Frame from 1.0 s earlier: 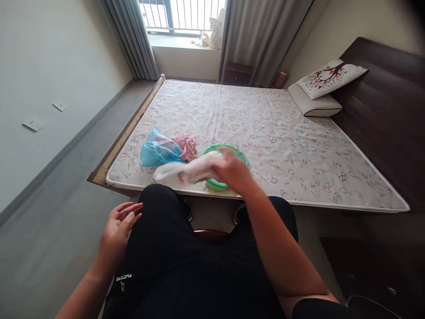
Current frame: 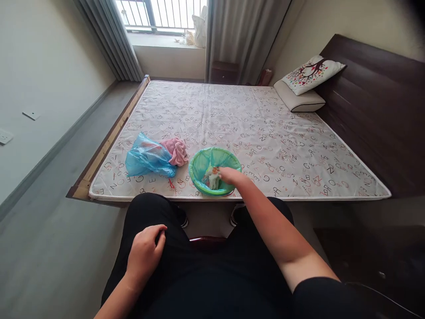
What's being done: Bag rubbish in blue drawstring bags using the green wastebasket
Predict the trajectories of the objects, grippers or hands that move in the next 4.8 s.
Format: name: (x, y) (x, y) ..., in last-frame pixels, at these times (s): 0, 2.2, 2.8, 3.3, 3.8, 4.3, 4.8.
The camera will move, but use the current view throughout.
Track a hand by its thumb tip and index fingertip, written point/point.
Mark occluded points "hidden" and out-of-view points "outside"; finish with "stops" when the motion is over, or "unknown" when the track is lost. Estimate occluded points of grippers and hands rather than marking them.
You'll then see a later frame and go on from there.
green plastic wastebasket: (214, 173) (211, 190) (208, 185) (210, 186) (211, 186) (214, 184) (220, 175)
blue drawstring bag: (211, 170) (214, 191) (211, 183) (214, 184) (218, 185) (224, 183) (234, 176)
right hand: (223, 174)/(220, 169) (233, 183)/(233, 175) (230, 179)/(230, 173) (228, 181)/(228, 172) (226, 179)/(228, 172) (235, 171)/(236, 174) (240, 169)/(239, 169)

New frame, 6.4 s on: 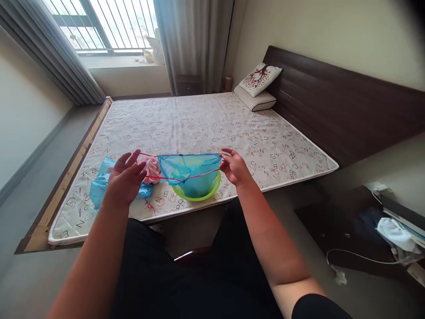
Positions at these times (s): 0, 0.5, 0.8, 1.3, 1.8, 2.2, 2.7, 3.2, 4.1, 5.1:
blue drawstring bag: (193, 172) (195, 174) (193, 173) (193, 175) (193, 177) (193, 181) (195, 190) (196, 189) stops
left hand: (140, 166)/(131, 154) (141, 166)/(136, 159) (137, 167)/(128, 164) (132, 174)/(122, 167) (131, 178)/(118, 171) (173, 180)/(173, 174) (193, 183)/(188, 171) (197, 182)/(196, 182) (201, 184)/(199, 174) (195, 185)/(189, 170)
right hand: (221, 154)/(224, 149) (229, 150)/(233, 146) (233, 149)/(240, 150) (236, 158)/(241, 156) (239, 161)/(243, 157) (213, 168)/(210, 160) (198, 169)/(199, 170) (202, 158)/(204, 155) (201, 156)/(205, 154) (203, 161)/(203, 153)

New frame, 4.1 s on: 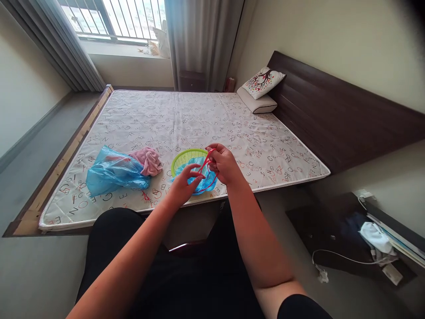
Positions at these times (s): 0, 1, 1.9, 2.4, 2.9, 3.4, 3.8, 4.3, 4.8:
blue drawstring bag: (200, 177) (198, 178) (182, 179) (184, 180) (195, 179) (196, 176) (194, 175) (195, 176) (194, 179)
left hand: (202, 177)/(200, 168) (197, 177)/(192, 163) (209, 190)/(205, 196) (212, 194)/(212, 198) (194, 181)/(192, 182) (188, 177)/(183, 180) (193, 183)/(190, 185) (194, 189)/(194, 190) (183, 185)/(182, 187)
right hand: (206, 149)/(209, 148) (207, 154)/(207, 147) (189, 172)/(184, 165) (191, 169)/(189, 166) (205, 176)/(204, 176) (188, 189)/(186, 191) (191, 188)/(187, 174) (196, 185)/(192, 183) (207, 177)/(209, 175)

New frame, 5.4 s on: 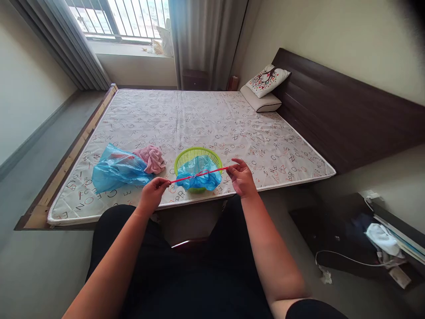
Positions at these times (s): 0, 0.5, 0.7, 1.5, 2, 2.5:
left hand: (170, 182)/(169, 183) (153, 188)/(150, 189) (173, 189)/(170, 185) (185, 200)/(182, 209) (176, 198)/(174, 194) (170, 198)/(167, 190)
right hand: (227, 167)/(231, 161) (245, 166)/(249, 165) (235, 174)/(235, 170) (236, 189)/(236, 186) (239, 186)/(238, 180) (242, 184)/(242, 179)

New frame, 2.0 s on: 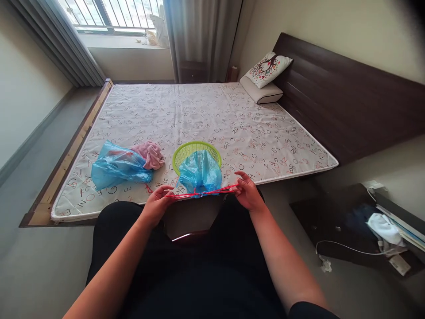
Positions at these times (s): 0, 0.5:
left hand: (174, 193)/(172, 189) (167, 193)/(165, 185)

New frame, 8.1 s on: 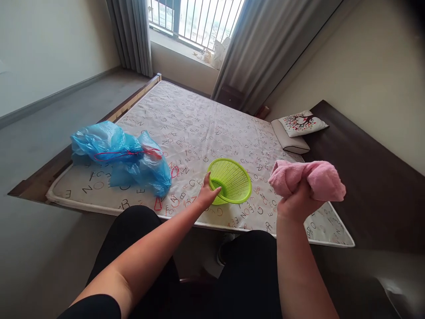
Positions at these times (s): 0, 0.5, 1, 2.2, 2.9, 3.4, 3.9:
blue drawstring bag: (146, 168) (146, 168) (144, 169) (190, 200) (181, 203) (183, 204) (177, 206)
pink cloth: (307, 180) (237, 171) (193, 165) stops

